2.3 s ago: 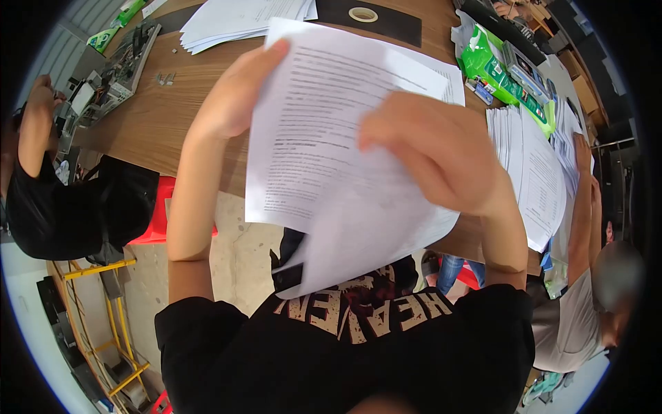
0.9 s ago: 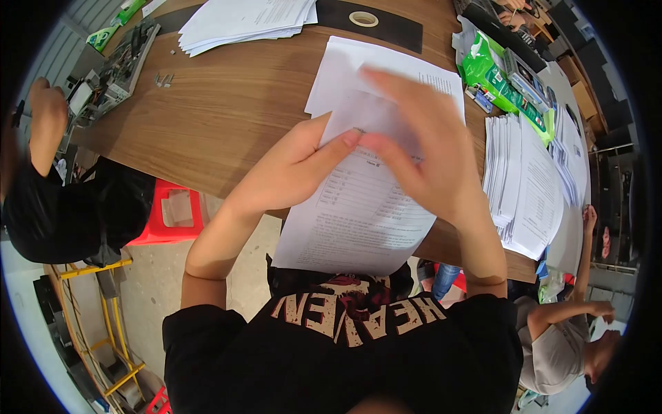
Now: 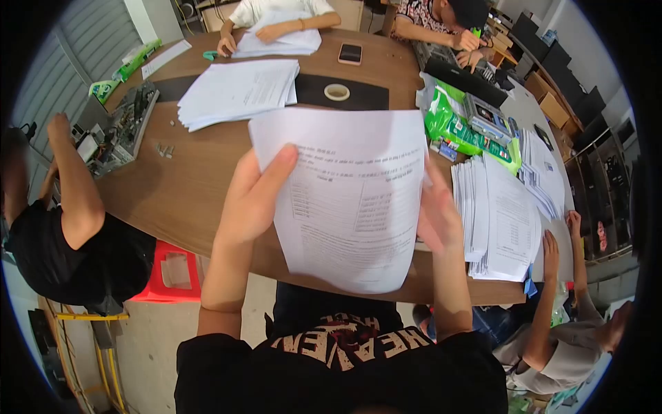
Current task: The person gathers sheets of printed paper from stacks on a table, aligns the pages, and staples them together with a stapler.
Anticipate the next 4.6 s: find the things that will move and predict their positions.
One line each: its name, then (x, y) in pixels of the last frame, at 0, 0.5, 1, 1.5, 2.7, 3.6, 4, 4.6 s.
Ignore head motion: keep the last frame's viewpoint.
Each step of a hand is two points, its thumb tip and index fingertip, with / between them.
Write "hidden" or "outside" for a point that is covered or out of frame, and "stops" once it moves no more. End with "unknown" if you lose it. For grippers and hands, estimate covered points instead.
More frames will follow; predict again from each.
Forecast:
set of printed paper sheets: (346, 197) (355, 213) (390, 203) (387, 203) (374, 213) (324, 255) (282, 249) (302, 246)
left hand: (288, 151)/(310, 140) (292, 213)/(296, 179) (328, 239)/(330, 203) (326, 229)/(330, 205) (316, 221)/(324, 213) (322, 225)/(313, 197) (283, 223)/(272, 202) (73, 249)/(68, 239)
right hand: (445, 199)/(422, 153) (411, 228)/(411, 211) (426, 246)/(431, 214) (407, 260)/(411, 229) (406, 132)/(388, 100) (338, 194)/(318, 198) (291, 202)/(274, 210) (370, 199)/(372, 205)

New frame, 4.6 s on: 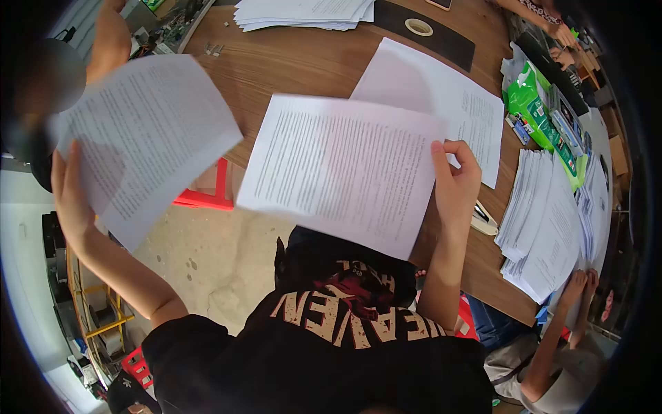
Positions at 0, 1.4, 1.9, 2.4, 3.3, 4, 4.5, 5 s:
set of printed paper sheets: (346, 171) (325, 165) (339, 150) (365, 154) (352, 176) (404, 179) (413, 161) (423, 156)
left hand: (77, 142)/(77, 133) (301, 113)/(325, 116) (271, 111)/(274, 102) (227, 89)/(234, 52) (354, 121)/(365, 99) (286, 131)/(292, 75) (317, 155)/(317, 133) (323, 155)/(323, 140)
right hand: (438, 143)/(438, 151) (334, 162)/(340, 126) (388, 148)/(387, 144) (422, 150)/(421, 150) (364, 141)/(371, 130) (491, 217)/(498, 204) (479, 229)/(494, 211) (460, 222)/(468, 204)

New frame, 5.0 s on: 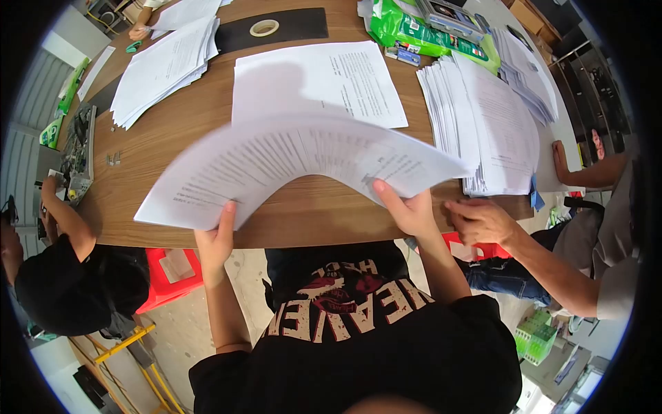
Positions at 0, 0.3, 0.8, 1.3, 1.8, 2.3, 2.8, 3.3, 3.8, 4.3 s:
set of printed paper sheets: (305, 150) (307, 154) (301, 169) (310, 178) (324, 196) (320, 202) (320, 199) (308, 203) (305, 200) (314, 199)
cream stapler: (411, 158) (411, 158) (411, 158) (411, 158) (411, 158) (411, 158) (450, 168) (404, 140) (446, 126) (420, 123)
left hand: (227, 203)/(222, 190) (228, 201)/(226, 191) (211, 206)/(208, 191) (195, 175)/(177, 153) (364, 144)/(363, 133) (356, 147)/(354, 143) (353, 143)/(354, 141) (352, 140)/(350, 132) (351, 141)/(349, 134) (359, 131)/(357, 131)
right hand: (376, 185)/(374, 163) (375, 177)/(372, 162) (377, 187)/(366, 169) (385, 168)/(378, 155) (403, 185)/(408, 159) (450, 200)/(484, 168) (437, 176)/(452, 143) (391, 152)/(384, 107) (392, 137)/(403, 121) (383, 126)/(391, 113)

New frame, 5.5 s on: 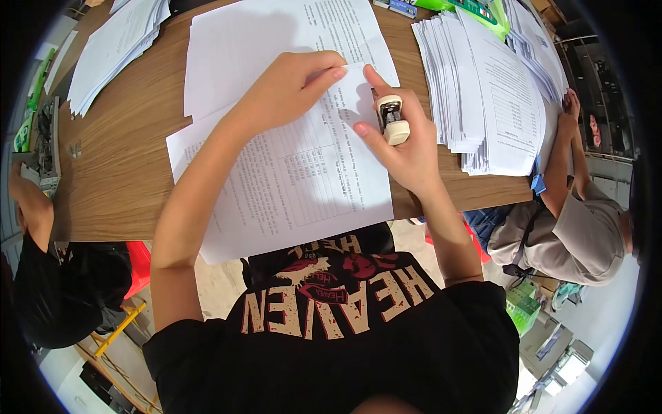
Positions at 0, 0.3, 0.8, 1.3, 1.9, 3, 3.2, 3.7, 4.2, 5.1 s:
set of printed paper sheets: (290, 171) (281, 174) (286, 182) (283, 184) (282, 173) (284, 16) (285, 38) (311, 31) stops
cream stapler: (392, 119) (405, 100) (392, 110) (389, 105) (405, 142) (418, 147) stops
left hand: (341, 73)/(338, 77) (344, 87)/(342, 83) (352, 106)/(357, 97) (348, 106)/(352, 98) (346, 92)/(344, 82) (186, 87)/(201, 70) (192, 97)/(205, 80) (168, 108)/(198, 72) (485, 104)/(505, 108) (502, 84)/(489, 67)
right hand: (358, 124)/(379, 96) (383, 121)/(399, 77) (379, 134)/(398, 97) (374, 123)/(396, 101) (386, 146)/(399, 94) (401, 33)/(392, 29) (387, 60)/(388, 42) (514, 97)/(515, 78) (549, 190)/(555, 181) (531, 125)/(531, 111)

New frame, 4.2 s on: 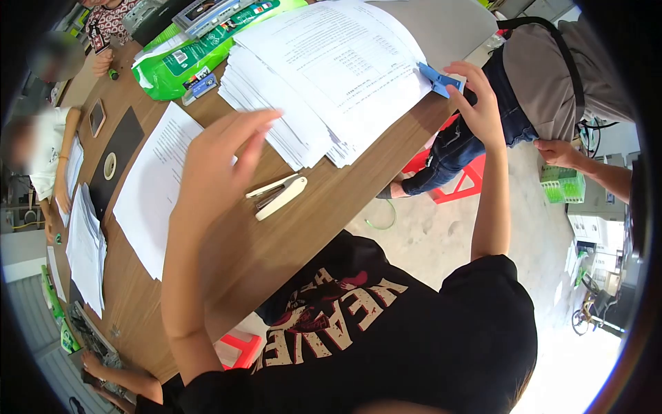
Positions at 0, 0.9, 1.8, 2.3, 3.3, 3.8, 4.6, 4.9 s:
set of printed paper sheets: (341, 67) (341, 67) (319, 73) (126, 183) (142, 262) (136, 219) (135, 224) (184, 242)
left hand: (253, 135)/(272, 113) (275, 79)/(268, 70) (263, 46)/(264, 44) (97, 245)/(89, 216) (169, 308)/(160, 295) (175, 304)/(168, 291) (170, 314)/(162, 298) (171, 311)/(165, 289)
right hand: (450, 88)/(448, 72) (364, 58)/(350, 47) (379, 41)/(370, 37) (198, 154)/(186, 140) (185, 250)/(178, 239) (199, 253)/(194, 243) (199, 230)/(199, 247) (201, 254)/(205, 278)

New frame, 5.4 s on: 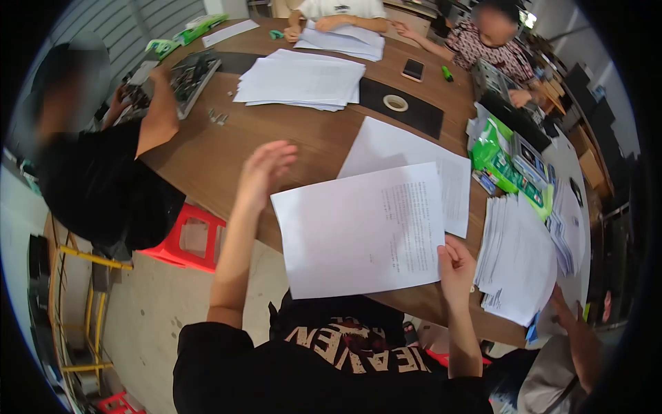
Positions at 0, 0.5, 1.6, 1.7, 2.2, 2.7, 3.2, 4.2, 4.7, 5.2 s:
cream stapler: (460, 275) (460, 275) (460, 275) (460, 275) (460, 275) (460, 275) (460, 275) (460, 275) (455, 267) (459, 251)
set of printed paper sheets: (360, 230) (387, 246) (429, 253) (406, 270) (382, 278) (417, 264) (419, 258) (421, 258) (408, 259) (398, 264)
left hand: (280, 151)/(286, 142) (440, 193)/(445, 186) (436, 278)/(452, 269) (413, 328)/(430, 312) (422, 234)/(414, 238) (449, 232)/(433, 234) (455, 225)/(442, 229) (452, 227)/(442, 228) (443, 230)/(437, 228) (444, 236)/(441, 233)
right hand: (440, 249)/(441, 237) (436, 276)/(439, 266) (477, 251)/(450, 250) (456, 269)/(439, 278) (425, 302)/(421, 310) (480, 269)/(484, 244) (461, 252)/(472, 226) (459, 249)/(474, 222) (453, 278)/(464, 262) (461, 261)/(469, 242)

